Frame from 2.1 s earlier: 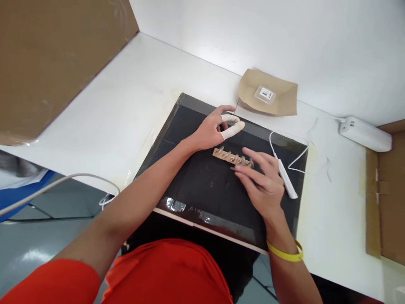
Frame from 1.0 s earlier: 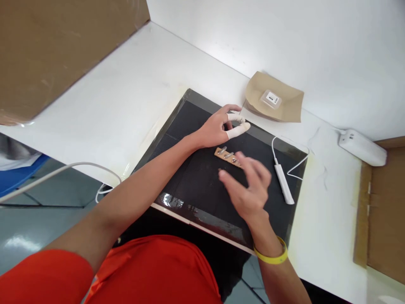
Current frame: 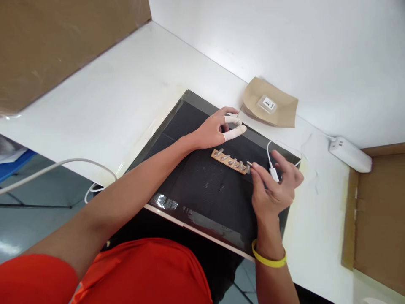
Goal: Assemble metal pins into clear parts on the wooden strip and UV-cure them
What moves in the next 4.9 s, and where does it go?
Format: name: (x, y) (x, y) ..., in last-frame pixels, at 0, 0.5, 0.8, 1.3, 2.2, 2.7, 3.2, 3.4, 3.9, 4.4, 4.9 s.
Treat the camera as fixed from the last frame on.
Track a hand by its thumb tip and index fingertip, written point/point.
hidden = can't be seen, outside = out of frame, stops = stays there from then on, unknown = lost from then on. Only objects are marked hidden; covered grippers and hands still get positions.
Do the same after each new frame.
small thin metal pin: (249, 164) (230, 174) (257, 165) (243, 184) (257, 177) (259, 166) (235, 176) (263, 161) (217, 172) (228, 170) (253, 162)
left hand: (244, 130)/(240, 129) (245, 130)/(240, 129) (245, 130)/(239, 130) (244, 129)/(240, 127) (244, 128)/(240, 126) (244, 128)/(240, 125) (244, 128)/(239, 124) (244, 127)/(239, 124) (246, 127)/(240, 123) (247, 128)/(239, 125) (245, 127)/(239, 120)
right hand: (249, 169)/(245, 164) (240, 174)/(235, 172) (258, 170)/(257, 163) (250, 180)/(244, 178) (262, 175)/(258, 174) (265, 168)/(267, 162) (244, 175)/(242, 170) (261, 167)/(267, 161) (230, 175)/(222, 173) (235, 171)/(228, 169) (247, 168)/(244, 164)

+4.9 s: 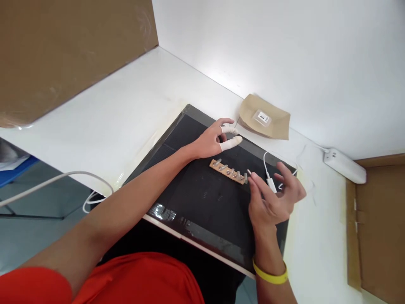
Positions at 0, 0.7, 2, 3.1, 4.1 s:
small thin metal pin: (249, 172) (219, 181) (258, 176) (258, 184) (266, 182)
right hand: (244, 178)/(240, 175) (226, 185)/(219, 184) (265, 181)/(264, 176) (263, 182)/(262, 182) (270, 187)/(269, 183)

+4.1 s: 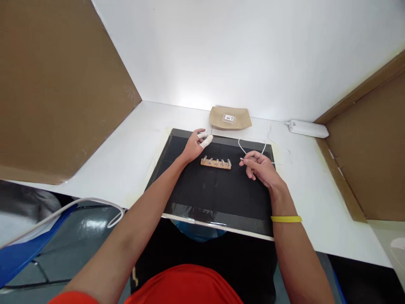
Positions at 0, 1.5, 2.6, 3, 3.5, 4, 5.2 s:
small thin metal pin: (242, 159) (238, 167) (237, 164) (239, 164) (237, 159) (232, 163) (224, 165)
right hand: (242, 159)/(246, 160) (238, 166)/(237, 167) (238, 160)/(237, 169) (238, 158)/(238, 167) (239, 153)/(238, 161) (233, 159)/(233, 165) (228, 162)/(226, 162)

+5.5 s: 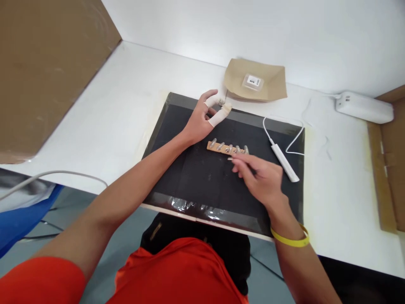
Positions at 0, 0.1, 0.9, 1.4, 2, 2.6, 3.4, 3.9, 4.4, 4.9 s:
small thin metal pin: (230, 159) (253, 145) (223, 158) (214, 163) (204, 169) (243, 147) (216, 167) (242, 147) (211, 168) (248, 147)
left hand: (226, 110)/(224, 92) (226, 109)/(225, 93) (226, 108)/(225, 102) stops
right hand: (237, 158)/(233, 155) (249, 151)/(244, 147) (227, 159)/(223, 155) (217, 166)/(213, 164) (212, 170)/(207, 168) (245, 151)/(240, 146) (225, 167)/(219, 165) (241, 151)/(237, 146) (219, 169)/(214, 168) (245, 151)/(240, 147)

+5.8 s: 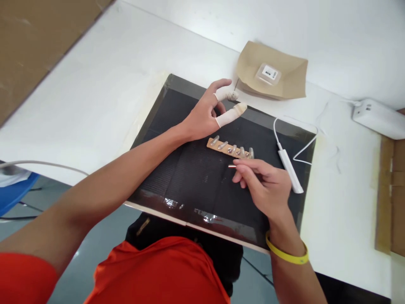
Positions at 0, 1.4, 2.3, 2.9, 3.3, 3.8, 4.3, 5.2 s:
small thin metal pin: (232, 166) (235, 159) (248, 153) (258, 149) (251, 146) (251, 151) (246, 158) (248, 148)
left hand: (244, 108)/(239, 96) (241, 109)/(241, 94) (239, 104)/(237, 90) stops
right hand: (240, 162)/(233, 161) (232, 148)/(238, 159) (231, 148)/(234, 160) (256, 143)/(258, 154) (249, 142)/(256, 153) (244, 140)/(256, 155) (243, 146)/(257, 158) (236, 141)/(261, 153)

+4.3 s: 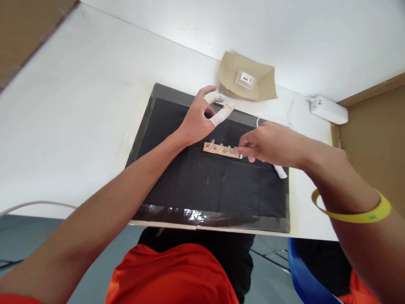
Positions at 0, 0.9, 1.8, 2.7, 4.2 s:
small thin metal pin: (241, 156) (243, 148) (248, 171) (263, 143) (258, 178)
right hand: (237, 146)/(251, 155) (232, 143)/(254, 151) (244, 167)/(252, 177) (266, 145)/(260, 148) (256, 172)/(261, 180)

